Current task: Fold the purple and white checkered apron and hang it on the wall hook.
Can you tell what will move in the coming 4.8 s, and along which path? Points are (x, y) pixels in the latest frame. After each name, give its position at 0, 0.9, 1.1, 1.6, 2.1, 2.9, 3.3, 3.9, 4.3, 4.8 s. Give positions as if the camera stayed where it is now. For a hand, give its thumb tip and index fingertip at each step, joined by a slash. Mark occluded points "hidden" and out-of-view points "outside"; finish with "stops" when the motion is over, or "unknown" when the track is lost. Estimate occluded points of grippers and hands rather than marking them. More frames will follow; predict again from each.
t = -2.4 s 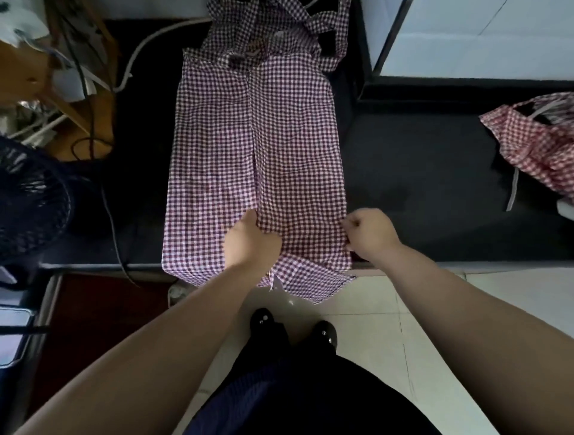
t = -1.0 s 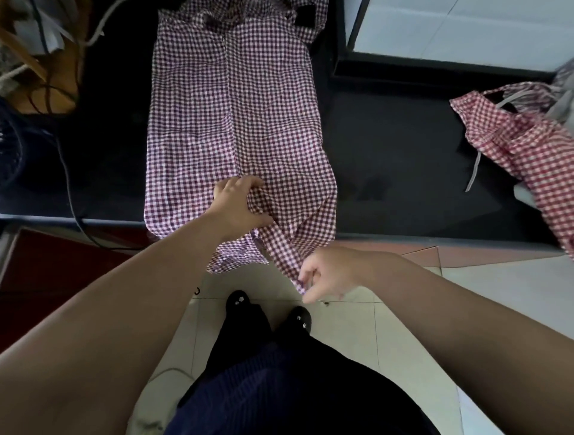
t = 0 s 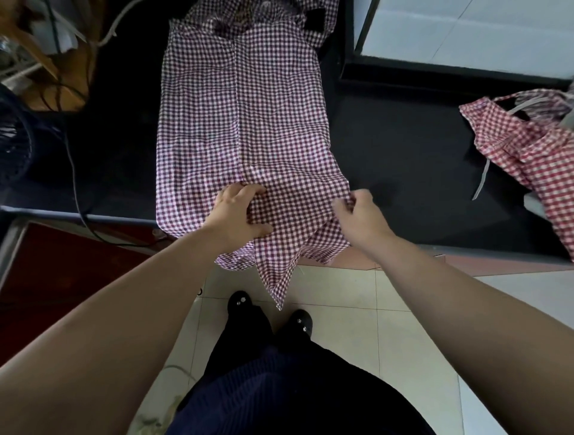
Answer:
purple and white checkered apron: (244, 130) (249, 128) (250, 135) (250, 137) (245, 126) (244, 112) (239, 111) (249, 122) (248, 115) (246, 111)
left hand: (272, 225)/(262, 185) (191, 217)/(168, 196) (191, 222)/(151, 218) (170, 224)/(162, 227) (206, 224)/(188, 189) (207, 121)/(203, 99) (211, 114)/(205, 115) (228, 103)/(229, 84) (249, 88)/(257, 82) (255, 65)/(252, 74)
right hand: (334, 200)/(345, 194) (349, 210)/(351, 197) (326, 201)/(341, 200) (358, 208)/(351, 215) (284, 230)/(298, 193) (250, 125)/(263, 98) (251, 99)/(265, 113) (255, 81)/(250, 65) (248, 65)/(253, 69) (251, 67)/(251, 58)

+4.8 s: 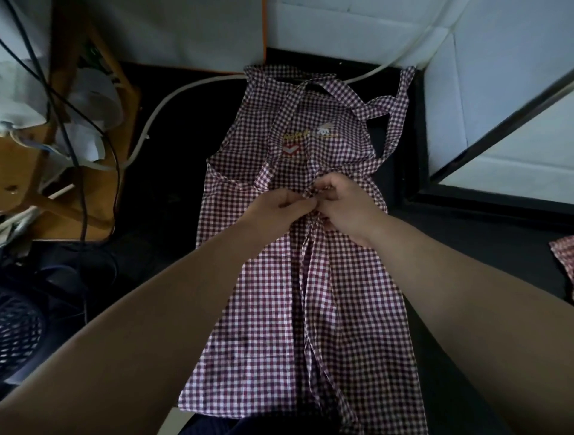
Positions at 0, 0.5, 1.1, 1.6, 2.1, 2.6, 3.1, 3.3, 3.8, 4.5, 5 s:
purple and white checkered apron: (299, 251) (295, 244) (306, 244) (308, 249) (302, 249) (301, 249) (300, 240) (299, 240) (301, 239) (305, 235) (307, 231)
left hand: (313, 200)/(309, 208) (151, 151)/(150, 145) (273, 197)/(280, 172) (306, 216)/(275, 168) (284, 245)/(266, 189) (247, 191)/(243, 169) (246, 174)/(236, 167) (238, 173)/(231, 151) (254, 176)/(240, 186) (256, 180)/(252, 175) (284, 147)/(273, 161)
right hand: (307, 198)/(307, 187) (314, 198)/(308, 195) (315, 200)/(322, 208) (324, 186)/(322, 195) (398, 161)/(397, 155) (360, 192)/(357, 184) (341, 176)/(343, 173) (334, 173)/(344, 152) (343, 178)/(342, 186) (314, 182)/(313, 184) (329, 148)/(339, 156)

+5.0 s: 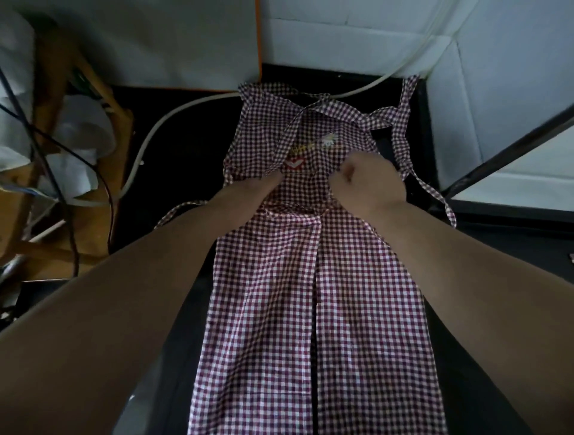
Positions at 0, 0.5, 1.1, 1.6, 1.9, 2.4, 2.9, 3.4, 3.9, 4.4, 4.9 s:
purple and white checkered apron: (314, 256) (311, 245) (311, 252) (311, 262) (312, 265) (314, 269) (312, 264) (315, 267) (305, 246) (307, 258) (303, 254)
left hand: (286, 170)/(274, 181) (262, 128)/(264, 133) (282, 178)/(278, 166) (223, 219)/(218, 216) (211, 228)/(203, 204) (223, 235)/(211, 213) (257, 216)/(252, 191) (273, 239)/(259, 217) (274, 200)/(254, 162) (300, 290)/(295, 276) (261, 319)/(261, 243)
right hand: (333, 168)/(344, 176) (374, 181)/(376, 187) (328, 177)/(333, 186) (375, 218)/(374, 211) (431, 217)/(435, 216) (415, 233)/(418, 222) (384, 199)/(367, 200) (346, 230)/(363, 235) (332, 197)/(345, 183) (318, 277)/(319, 268) (305, 300)/(316, 247)

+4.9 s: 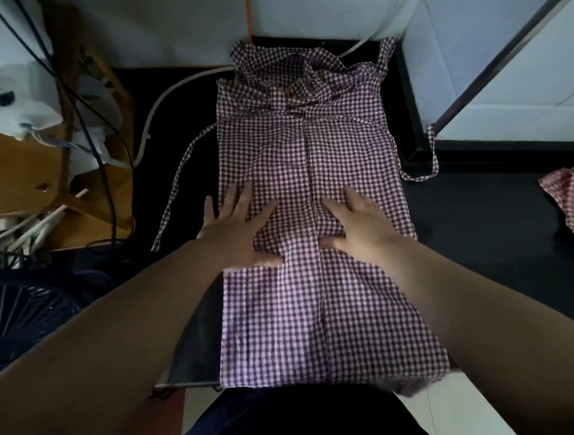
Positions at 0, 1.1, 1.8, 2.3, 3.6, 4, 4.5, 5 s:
purple and white checkered apron: (312, 202) (323, 244) (321, 233) (324, 237) (324, 236) (326, 237) (325, 237) (326, 229)
left hand: (282, 262)/(272, 197) (295, 355)/(275, 307) (304, 345)/(293, 298) (274, 375)/(299, 314) (251, 337)/(243, 329) (243, 337)/(228, 336) (245, 397)/(250, 337) (234, 344)/(236, 331)
right hand: (319, 241)/(322, 196) (349, 338)/(343, 296) (338, 374)/(332, 314) (365, 380)/(348, 366) (415, 335)/(407, 336) (417, 334)/(435, 332) (413, 366)/(402, 328) (425, 328)/(433, 341)

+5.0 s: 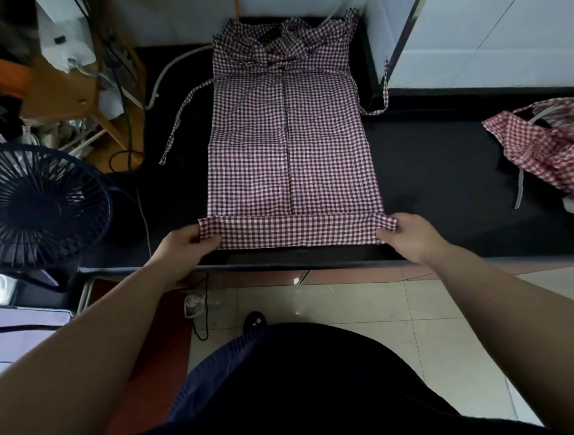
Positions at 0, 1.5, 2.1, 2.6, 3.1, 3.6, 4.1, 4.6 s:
purple and white checkered apron: (289, 144) (284, 145) (282, 148) (281, 158) (278, 143) (277, 143) (281, 143) (281, 156)
left hand: (220, 235)/(222, 229) (216, 230)/(212, 233) (232, 264)/(225, 229) (216, 274)/(225, 248) (202, 209)/(202, 214) (225, 228)/(220, 219) (205, 228)/(214, 214) (208, 216)/(189, 223)
right hand: (375, 229)/(381, 238) (354, 236)/(367, 218) (346, 264)/(350, 221) (362, 265)/(349, 242) (362, 214)/(364, 221) (339, 236)/(349, 214) (349, 216)/(366, 235) (364, 227)/(373, 222)

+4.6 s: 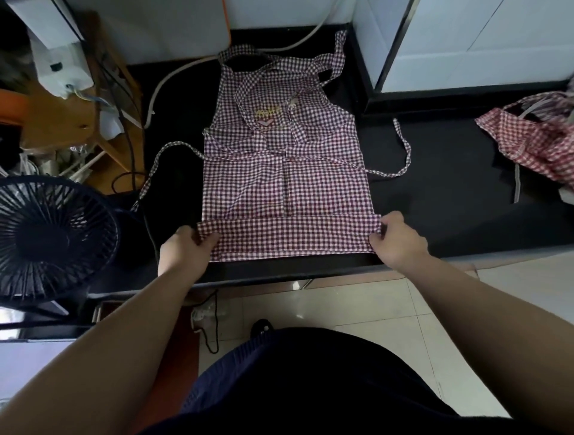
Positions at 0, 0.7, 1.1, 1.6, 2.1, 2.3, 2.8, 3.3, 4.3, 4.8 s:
purple and white checkered apron: (284, 167) (284, 167) (284, 174) (285, 172) (295, 194) (295, 195) (298, 197) (299, 196) (296, 171) (297, 203)
left hand: (215, 231)/(197, 239) (219, 241)/(220, 234) (213, 218)/(203, 243) (211, 221)/(204, 231) (227, 244)/(208, 241) (236, 228)/(227, 191) (191, 225)/(178, 212) (263, 302)/(258, 238) (270, 242)/(256, 192) (239, 250)/(246, 234)
right hand: (371, 231)/(380, 225) (353, 223)/(369, 204) (357, 222)/(374, 224) (364, 215)/(381, 211) (357, 220)/(373, 239) (348, 213)/(357, 195) (391, 221)/(400, 215) (349, 278)/(347, 228) (333, 231)/(342, 191) (361, 236)/(369, 236)

